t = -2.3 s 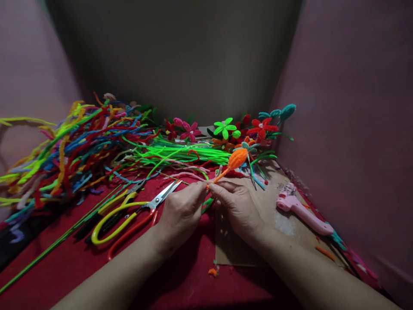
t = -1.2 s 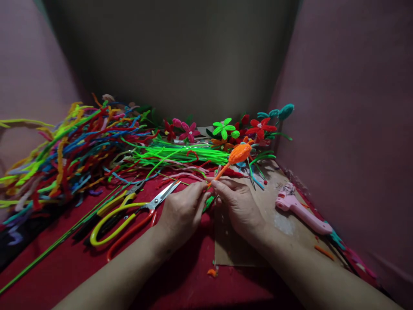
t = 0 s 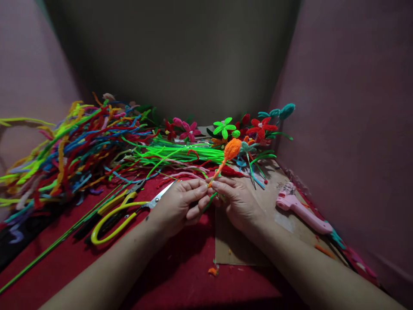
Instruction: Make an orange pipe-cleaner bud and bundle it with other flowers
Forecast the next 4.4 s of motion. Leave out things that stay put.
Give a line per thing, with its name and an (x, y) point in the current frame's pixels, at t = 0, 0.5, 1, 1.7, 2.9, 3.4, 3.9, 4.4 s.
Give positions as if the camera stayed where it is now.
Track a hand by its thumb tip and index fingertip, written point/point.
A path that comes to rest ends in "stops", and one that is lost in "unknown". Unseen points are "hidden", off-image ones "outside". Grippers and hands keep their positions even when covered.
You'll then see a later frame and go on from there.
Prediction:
left hand: (210, 185)/(211, 194) (203, 194)/(209, 192) (209, 186)/(210, 194) (208, 182)/(210, 197) (210, 188)/(213, 192) (212, 191)/(212, 186) (207, 187)/(208, 193) (209, 186)/(212, 195)

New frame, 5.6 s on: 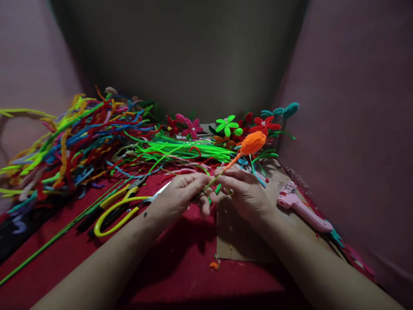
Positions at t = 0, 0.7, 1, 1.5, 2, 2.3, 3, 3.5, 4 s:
orange pipe-cleaner bud on a stem: (248, 146) (242, 145) (240, 142) (241, 152) (241, 152) (241, 154) (238, 144) (258, 134) (274, 125)
green pipe-cleaner leaf: (217, 189) (217, 189) (217, 189) (217, 189) (217, 189) (217, 189) (217, 189) (217, 189) (228, 167)
left hand: (212, 180)/(218, 190) (213, 183)/(211, 192) (213, 185)/(213, 195) (211, 187)/(213, 192) (213, 185)/(210, 193) (213, 190)/(214, 191) (214, 185)/(213, 195) (211, 182)/(211, 184) (215, 190)/(211, 195)
right hand: (219, 180)/(220, 176) (216, 181)/(215, 177) (217, 184)/(218, 179) (214, 183)/(213, 182) (216, 185)/(213, 177) (215, 182)/(212, 180) (217, 186)/(220, 180) (232, 165)/(232, 163) (242, 162)/(243, 157)

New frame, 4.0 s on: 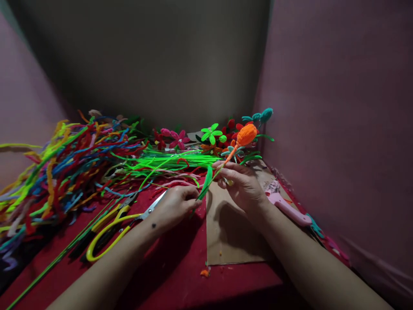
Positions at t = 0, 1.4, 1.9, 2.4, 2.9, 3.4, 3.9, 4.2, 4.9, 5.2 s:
orange pipe-cleaner bud on a stem: (243, 139) (207, 156) (205, 156) (208, 155) (210, 156) (218, 161) (215, 157) (212, 157) (223, 160) (220, 158)
green pipe-cleaner leaf: (207, 181) (192, 167) (192, 169) (193, 167) (195, 165) (199, 166) (204, 172) (213, 171) (223, 179) (223, 180)
left hand: (202, 201)/(198, 207) (199, 196)/(200, 197) (202, 194)/(198, 200) (202, 193)/(202, 195) (203, 197)/(206, 195) (197, 199)/(202, 196) (199, 197)/(201, 201) (201, 201)/(199, 211) (199, 201)/(203, 198) (201, 201)/(198, 210)
right hand: (220, 174)/(220, 170) (202, 194)/(203, 190) (203, 195)/(202, 191) (202, 194)/(200, 192) (202, 194)/(202, 190) (199, 196)/(199, 195) (200, 195)/(197, 191) (201, 198)/(197, 195) (200, 194)/(199, 192) (202, 198)/(200, 195)

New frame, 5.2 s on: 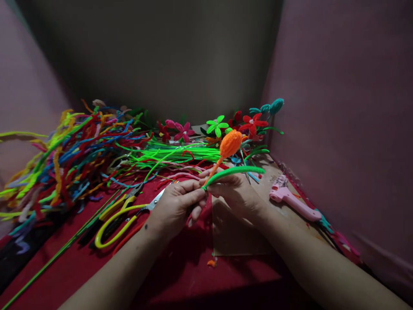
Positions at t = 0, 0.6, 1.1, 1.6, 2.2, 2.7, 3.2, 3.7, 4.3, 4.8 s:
orange pipe-cleaner bud on a stem: (228, 148) (233, 148) (239, 151) (234, 152) (230, 146) (228, 143) (232, 144) (228, 144) (234, 153) (237, 147)
green pipe-cleaner leaf: (232, 171) (226, 166) (221, 172) (213, 158) (217, 154) (225, 160) (233, 164) (232, 164) (214, 156) (216, 160)
left hand: (207, 191)/(205, 201) (206, 190)/(209, 194) (208, 199)/(208, 207) (206, 192)/(209, 194) (210, 195)/(211, 203) (206, 189)/(207, 197) (208, 190)/(213, 194) (207, 191)/(208, 198) (205, 191)/(204, 202) (208, 194)/(209, 204)
right hand: (210, 189)/(208, 185) (208, 185)/(208, 182) (209, 198)/(202, 192) (207, 185)/(201, 181) (209, 188)/(205, 188) (207, 188)/(202, 180) (209, 184)/(207, 182) (208, 192)/(204, 184) (204, 189)/(199, 184) (210, 194)/(205, 192)

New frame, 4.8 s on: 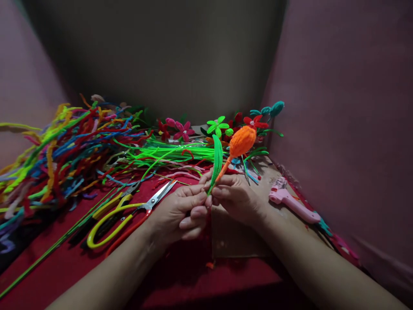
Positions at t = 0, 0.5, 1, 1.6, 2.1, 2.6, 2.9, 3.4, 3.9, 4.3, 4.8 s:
orange pipe-cleaner bud on a stem: (239, 146) (230, 146) (228, 139) (224, 141) (243, 142) (234, 151) (235, 155) (232, 143) (241, 143) (230, 141) (233, 142)
green pipe-cleaner leaf: (217, 158) (220, 164) (234, 162) (230, 159) (228, 156) (221, 156) (221, 155) (213, 151) (223, 157) (224, 158) (235, 163)
left hand: (209, 193)/(210, 203) (205, 187)/(207, 194) (212, 193)/(212, 199) (208, 186)/(208, 195) (208, 190)/(211, 199) (206, 194)/(205, 194) (205, 193)/(208, 197) (207, 186)/(207, 193) (208, 190)/(210, 198) (205, 185)/(203, 195) (207, 188)/(207, 198)
right hand: (211, 192)/(206, 191) (207, 187)/(207, 183) (211, 190)/(208, 185) (208, 184)/(205, 189) (210, 184)/(207, 184) (210, 182)/(212, 191) (209, 182)/(210, 188) (208, 185)/(207, 186) (210, 186)/(205, 179) (207, 186)/(199, 181) (209, 186)/(207, 185)

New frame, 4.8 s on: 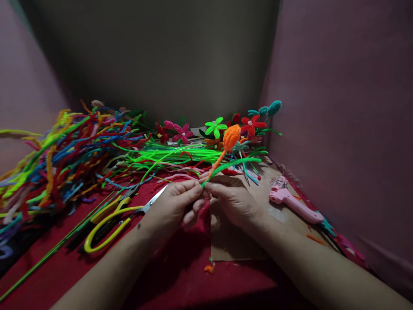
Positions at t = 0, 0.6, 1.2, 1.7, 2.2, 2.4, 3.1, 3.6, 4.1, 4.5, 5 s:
orange pipe-cleaner bud on a stem: (230, 141) (241, 137) (234, 146) (231, 142) (231, 142) (230, 142) (227, 139) (229, 143) (227, 136) (229, 141) (229, 141)
green pipe-cleaner leaf: (232, 163) (225, 151) (213, 150) (211, 151) (216, 153) (217, 156) (227, 160) (231, 158) (214, 149) (210, 152) (211, 153)
left hand: (204, 189)/(205, 199) (204, 192)/(204, 198) (204, 188)/(201, 200) (203, 188)/(203, 197) (203, 188)/(206, 193) (203, 192)/(205, 187) (205, 186)/(203, 194) (206, 187)/(207, 196) (205, 185)/(204, 193) (202, 188)/(203, 197) (208, 191)/(210, 194)
right hand: (206, 187)/(204, 186) (206, 189)/(199, 185) (203, 187)/(199, 193) (206, 187)/(200, 186) (207, 186)/(206, 181) (207, 184)/(205, 182) (206, 187)/(206, 186) (206, 187)/(205, 185) (207, 183)/(201, 183) (204, 188)/(202, 188) (207, 183)/(202, 181)

